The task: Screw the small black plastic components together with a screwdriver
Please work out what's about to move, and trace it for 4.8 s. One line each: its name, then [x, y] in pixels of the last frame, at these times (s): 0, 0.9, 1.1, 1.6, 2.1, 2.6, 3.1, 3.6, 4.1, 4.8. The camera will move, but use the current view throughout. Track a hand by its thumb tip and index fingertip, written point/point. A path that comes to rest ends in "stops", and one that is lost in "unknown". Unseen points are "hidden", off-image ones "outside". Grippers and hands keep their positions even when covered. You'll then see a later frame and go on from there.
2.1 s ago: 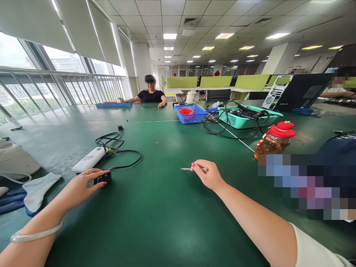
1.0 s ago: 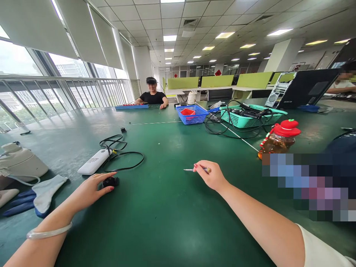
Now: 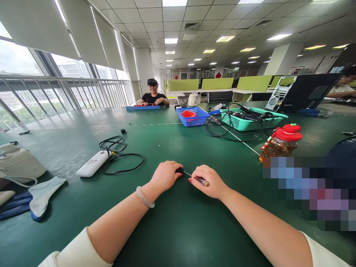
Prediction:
small screwdriver with gold cap: [198, 179] [191, 193] [190, 193] [187, 196] [191, 188] [192, 184] [194, 183] [192, 183] [190, 191] [188, 192]
right hand: [189, 178]/[195, 184] [184, 193]/[189, 199] [183, 194]/[189, 199] [181, 193]/[186, 197] [184, 187]/[187, 192] [187, 183]/[189, 188] [189, 181]/[190, 186] [186, 183]/[189, 187] [183, 192]/[187, 195] [182, 194]/[186, 197]

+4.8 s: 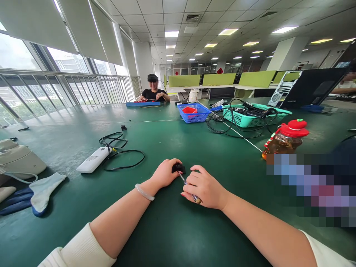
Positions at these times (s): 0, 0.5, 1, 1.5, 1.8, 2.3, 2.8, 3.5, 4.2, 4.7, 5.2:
small screwdriver with gold cap: [190, 189] [191, 186] [192, 181] [200, 166] [204, 163] [196, 173] [198, 175] [198, 178] [197, 177] [197, 174] [209, 159]
left hand: [180, 172]/[182, 166] [180, 173]/[182, 165] [181, 172]/[182, 163] [181, 173]/[183, 165] [182, 174]/[183, 165] [182, 175]/[184, 165] [182, 175]/[184, 165] [183, 175]/[184, 165] [183, 175]/[184, 165] [183, 173]/[184, 164] [176, 161]/[178, 154]
right hand: [183, 190]/[188, 193] [185, 185]/[189, 189] [186, 181]/[189, 184] [196, 164]/[196, 169] [200, 160]/[199, 164] [191, 171]/[192, 178] [194, 172]/[195, 180] [194, 175]/[194, 181] [192, 175]/[193, 180] [194, 172]/[193, 176] [206, 157]/[205, 161]

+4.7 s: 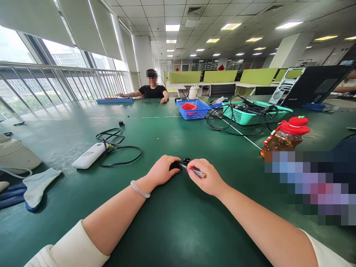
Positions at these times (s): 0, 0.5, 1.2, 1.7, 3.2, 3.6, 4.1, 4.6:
small screwdriver with gold cap: [194, 171] [206, 156] [203, 160] [204, 157] [206, 159] [204, 160] stops
black plastic housing: [176, 166] [175, 164] [174, 165] [176, 168] [109, 173] stops
small black plastic insert: [187, 161] [187, 161] [187, 161] [183, 163] [94, 164] [104, 168] hidden hidden
flat black plastic frame: hidden [174, 155] [167, 159] hidden [95, 181] hidden hidden hidden
left hand: [179, 169]/[181, 161] [173, 158]/[176, 150] [167, 158]/[169, 156] [185, 172]/[184, 158] [101, 164]/[101, 158] [105, 170]/[112, 163] [107, 171]/[111, 162] [107, 171]/[110, 166]
right hand: [190, 168]/[189, 172] [203, 153]/[202, 158] [201, 154]/[201, 162] [203, 153]/[201, 158] [204, 153]/[204, 160] [203, 155]/[203, 162] stops

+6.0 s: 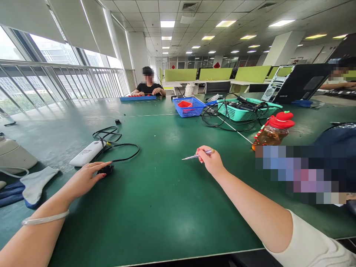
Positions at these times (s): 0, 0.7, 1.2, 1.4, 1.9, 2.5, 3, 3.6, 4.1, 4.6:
small screwdriver with gold cap: [199, 155] [191, 155] [190, 154] [196, 156] [188, 172] [188, 177] [189, 174] [194, 162] [195, 164] [190, 177]
black plastic housing: [107, 170] [148, 169] [177, 159] stops
left hand: [109, 171]/[112, 162] [147, 172]/[150, 165] [179, 160]/[181, 154] [177, 164]/[179, 153] [176, 164]/[180, 156] [177, 164]/[180, 155] [176, 164]/[180, 154] [177, 164]/[179, 156] stops
right hand: [197, 149]/[197, 156] [188, 156]/[186, 158] [188, 155]/[186, 154] [192, 153]/[192, 158] [184, 171]/[183, 175] [180, 174]/[184, 178] [181, 171]/[185, 175] [187, 159]/[188, 165] [189, 159]/[190, 166] [182, 173]/[185, 178]

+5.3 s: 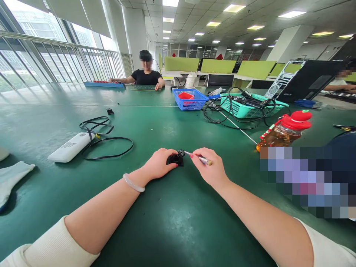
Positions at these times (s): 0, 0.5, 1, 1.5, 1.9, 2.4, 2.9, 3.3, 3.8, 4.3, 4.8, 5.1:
small screwdriver with gold cap: [199, 158] [201, 153] [199, 155] [198, 161] [194, 166] [198, 161] [196, 151] [197, 151] [203, 155] [202, 155] [200, 157] [200, 158]
black plastic housing: [175, 159] [176, 160] [175, 161] [176, 160] [176, 161] [175, 158] [176, 160] [176, 162] [173, 161] [174, 162] [142, 168] [98, 166]
left hand: [177, 164]/[179, 155] [177, 165]/[180, 157] [177, 165]/[180, 156] [178, 166]/[180, 155] [179, 167]/[181, 156] [179, 162]/[180, 154] [168, 154]/[172, 153] [180, 165]/[183, 159] [179, 165]/[181, 152] [176, 165]/[177, 163] [147, 170]/[146, 167] [109, 164]/[106, 165]
right hand: [192, 153]/[193, 160] [197, 150]/[196, 153] [194, 152]/[194, 159] [194, 158]/[193, 165] [189, 163]/[190, 170] [194, 157]/[193, 163] [193, 152]/[190, 150] [194, 151]/[192, 152] [203, 151]/[199, 158] [202, 151]/[198, 158] [199, 151]/[197, 159] [199, 152]/[197, 160]

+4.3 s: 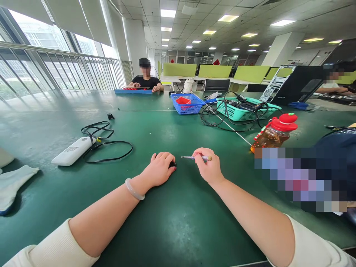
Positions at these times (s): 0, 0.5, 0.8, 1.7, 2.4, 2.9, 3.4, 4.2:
small screwdriver with gold cap: [197, 157] [196, 159] [195, 159] [194, 160] [193, 161] [193, 160] [186, 159] [184, 174]
black plastic housing: [171, 165] [141, 171] [99, 169] [98, 172] [98, 168] [97, 171] [164, 159] [171, 158]
flat black plastic frame: hidden hidden hidden [84, 173] [90, 169] hidden hidden hidden
left hand: [174, 167]/[174, 165] [146, 172]/[145, 170] [110, 167]/[107, 168] [93, 165]/[94, 164] [98, 170]/[99, 154] [101, 173]/[102, 165] [166, 163]/[167, 152] [173, 162]/[171, 155]
right hand: [197, 153]/[194, 160] [195, 153]/[193, 161] [194, 154]/[193, 161] [192, 156]/[190, 162] [192, 156]/[191, 163] [192, 156]/[190, 163] [184, 161]/[180, 160] [179, 173]/[181, 178]

